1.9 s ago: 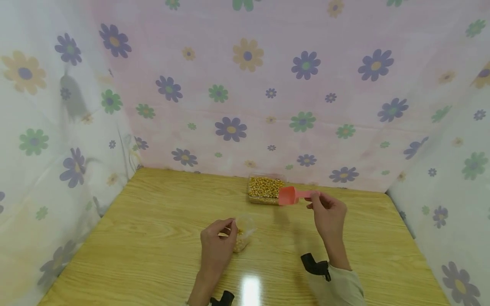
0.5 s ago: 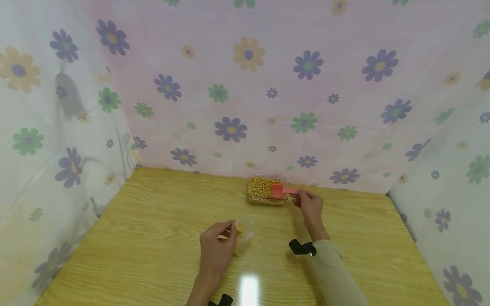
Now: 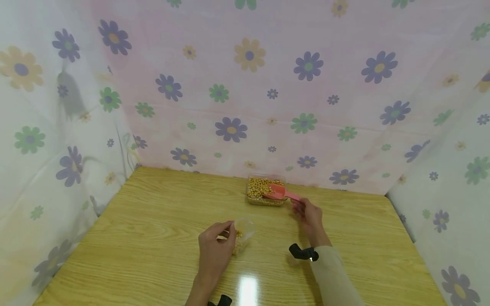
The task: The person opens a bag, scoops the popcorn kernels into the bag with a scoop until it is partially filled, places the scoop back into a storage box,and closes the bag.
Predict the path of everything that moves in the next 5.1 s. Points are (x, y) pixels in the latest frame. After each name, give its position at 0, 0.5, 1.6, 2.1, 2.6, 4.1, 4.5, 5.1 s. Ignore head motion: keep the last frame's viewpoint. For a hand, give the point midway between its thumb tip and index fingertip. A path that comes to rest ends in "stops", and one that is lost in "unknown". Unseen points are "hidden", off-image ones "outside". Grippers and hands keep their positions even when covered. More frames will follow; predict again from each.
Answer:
pink plastic scoop: (279, 193) (279, 190) (273, 196) (268, 205) (264, 220) (259, 231) stops
right hand: (294, 197) (294, 198) (289, 204) (285, 211) (282, 222) (280, 230) stops

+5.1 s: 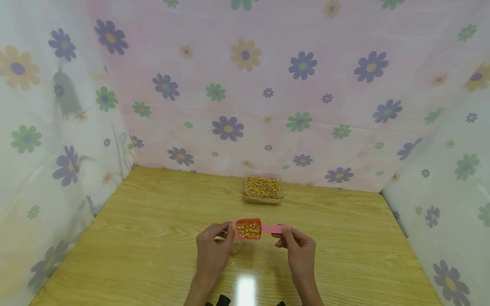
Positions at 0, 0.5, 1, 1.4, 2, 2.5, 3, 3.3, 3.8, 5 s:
pink plastic scoop: (254, 229) (254, 229) (254, 229) (255, 229) (266, 220) (282, 200) (285, 189) (278, 189) stops
right hand: (276, 225) (275, 224) (274, 225) (271, 226) (285, 219) (296, 201) (293, 189) (287, 185) (287, 189) (291, 194)

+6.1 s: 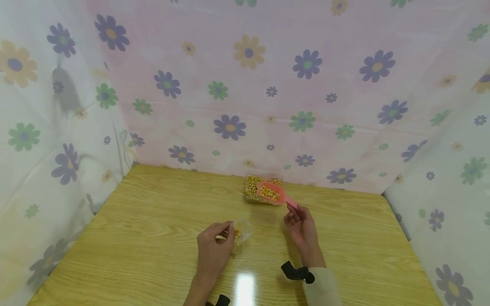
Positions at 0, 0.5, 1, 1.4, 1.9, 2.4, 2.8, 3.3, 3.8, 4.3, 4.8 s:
pink plastic scoop: (275, 194) (270, 205) (266, 217) (261, 225) (259, 230) stops
small clear plastic bag: (240, 236) (240, 237) (239, 238) (238, 240) stops
right hand: (292, 204) (289, 213) (286, 224) (283, 230) (282, 231) (280, 231) (281, 229) (280, 227) (279, 226) stops

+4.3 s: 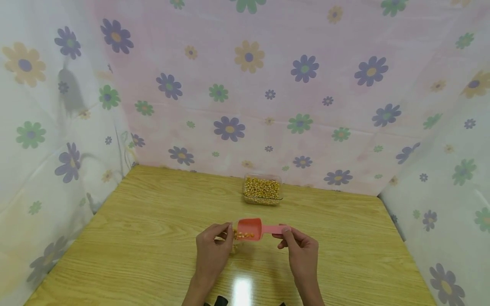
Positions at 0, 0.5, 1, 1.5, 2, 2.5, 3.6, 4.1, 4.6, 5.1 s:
pink plastic scoop: (254, 229) (254, 229) (274, 209) (279, 191) (272, 191) (270, 192) (269, 191) (263, 203) (261, 221) (259, 235)
small clear plastic bag: (237, 244) (236, 241) (239, 236) (239, 236) (240, 234) (240, 235) (241, 235) (240, 235) (240, 236) (238, 240)
right hand: (276, 224) (273, 223) (294, 205) (294, 191) (286, 189) (284, 194) (286, 202) (283, 213) (284, 228) (283, 240)

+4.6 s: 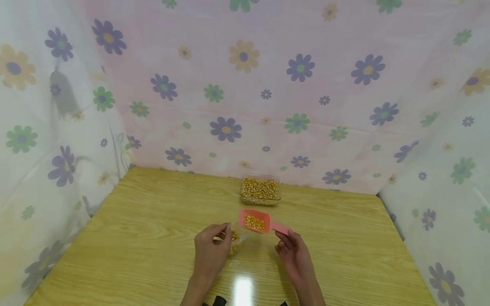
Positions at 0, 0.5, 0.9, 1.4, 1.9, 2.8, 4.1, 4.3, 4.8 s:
pink plastic scoop: (259, 223) (257, 237) (253, 235) (252, 231) (253, 231) (251, 231) (258, 234) (260, 234) (272, 224)
right hand: (282, 229) (281, 241) (276, 238) (274, 228) (275, 226) (268, 227) (266, 232) (269, 232) (287, 223)

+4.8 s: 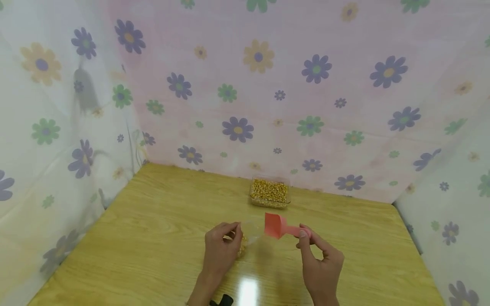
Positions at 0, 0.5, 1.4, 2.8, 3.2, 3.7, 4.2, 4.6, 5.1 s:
pink plastic scoop: (280, 227) (292, 202) (284, 191) (281, 193) (278, 193) (279, 192) (282, 191) (284, 191) (281, 200)
right hand: (296, 228) (304, 204) (291, 192) (296, 201) (294, 201) (296, 201) (299, 200) (304, 200) (303, 208)

